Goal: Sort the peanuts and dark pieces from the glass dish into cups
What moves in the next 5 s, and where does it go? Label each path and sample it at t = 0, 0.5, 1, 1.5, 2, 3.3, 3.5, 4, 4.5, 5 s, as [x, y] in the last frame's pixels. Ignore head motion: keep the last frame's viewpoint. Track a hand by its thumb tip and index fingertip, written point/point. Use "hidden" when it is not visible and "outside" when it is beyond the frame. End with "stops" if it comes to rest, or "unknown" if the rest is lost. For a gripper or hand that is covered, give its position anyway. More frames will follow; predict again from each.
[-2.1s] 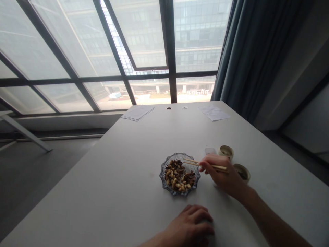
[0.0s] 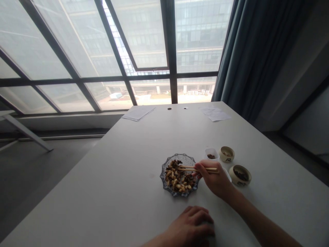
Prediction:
pair of wooden chopsticks: [198, 169] [211, 164] [210, 164] [210, 164] [202, 168] [205, 169] [203, 169] [229, 162] [239, 153] [206, 170]
small dark piece: hidden hidden hidden hidden hidden hidden [185, 168] [195, 152] hidden hidden
right hand: [195, 162]/[196, 176] [207, 155]/[205, 167] unknown

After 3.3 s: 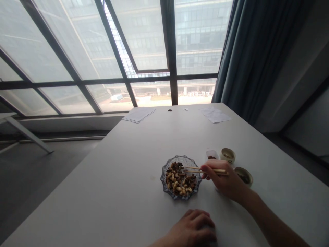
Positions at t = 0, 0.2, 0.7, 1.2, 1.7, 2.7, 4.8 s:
pair of wooden chopsticks: [206, 171] [204, 171] [230, 164] [240, 155] [206, 172] [224, 166] [252, 173]
small dark piece: hidden [186, 171] [196, 154] hidden hidden hidden hidden
right hand: [200, 164]/[204, 180] [199, 164]/[204, 180] [226, 153]/[220, 168] [231, 145]/[231, 160] [201, 168]/[207, 183] [219, 156]/[217, 170] [239, 168]/[247, 180]

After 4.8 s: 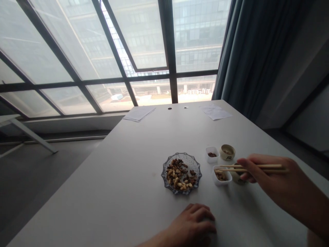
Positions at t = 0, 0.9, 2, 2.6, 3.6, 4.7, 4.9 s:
pair of wooden chopsticks: [250, 168] [205, 178] [257, 146] [204, 178] [206, 179] [212, 171] [250, 153]
pale peanut: hidden hidden hidden hidden hidden [185, 169] [212, 147]
right hand: [237, 163]/[245, 175] [193, 174]/[206, 190] [246, 136]/[244, 147] [193, 173]/[204, 186] [196, 169]/[207, 189] [205, 162]/[209, 178] [238, 142]/[236, 153]

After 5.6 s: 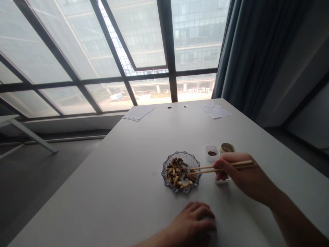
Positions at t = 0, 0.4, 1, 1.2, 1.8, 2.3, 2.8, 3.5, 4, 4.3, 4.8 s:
pair of wooden chopsticks: [223, 167] [206, 174] [205, 175] [213, 168] [254, 141] [211, 160] [204, 165] [240, 149] [207, 165] [201, 166] [203, 166]
right hand: [213, 159]/[218, 175] [195, 168]/[205, 181] [194, 168]/[204, 181] [207, 159]/[210, 173] [247, 129]/[249, 143] [206, 152]/[208, 165] [199, 157]/[202, 171] [231, 140]/[233, 150] [200, 159]/[206, 173] [195, 162]/[200, 174] [201, 158]/[207, 173]

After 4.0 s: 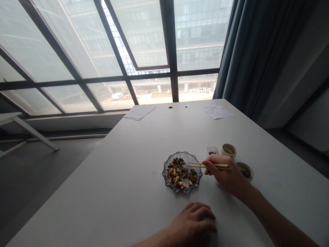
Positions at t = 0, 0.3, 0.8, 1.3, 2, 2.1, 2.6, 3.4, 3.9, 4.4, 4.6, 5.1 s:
pair of wooden chopsticks: [209, 165] [202, 166] [205, 167] [239, 153] [202, 167] [202, 167] [227, 157] [209, 162] [203, 165] [241, 152] [227, 159] [207, 166]
small dark piece: hidden hidden [185, 163] [211, 148] hidden hidden hidden hidden hidden hidden hidden hidden
right hand: [202, 160]/[207, 173] [196, 163]/[201, 174] [202, 159]/[208, 174] [232, 143]/[234, 158] [197, 161]/[201, 175] [197, 160]/[201, 175] [221, 147]/[219, 158] [205, 156]/[207, 169] [200, 156]/[199, 168] [233, 140]/[229, 149] [220, 149]/[219, 162] [201, 160]/[210, 176]

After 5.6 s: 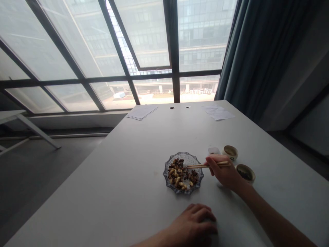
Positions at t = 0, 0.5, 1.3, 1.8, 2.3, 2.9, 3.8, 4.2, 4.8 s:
pair of wooden chopsticks: [208, 165] [206, 167] [222, 159] [238, 150] [205, 167] [212, 164] [215, 160] [204, 168] [221, 160]
right hand: [205, 157]/[209, 172] [204, 158]/[209, 175] [227, 146]/[220, 159] [233, 139]/[232, 151] [201, 160]/[206, 175] [216, 151]/[211, 165] [214, 151]/[212, 163] [203, 159]/[201, 171] [222, 146]/[217, 159]

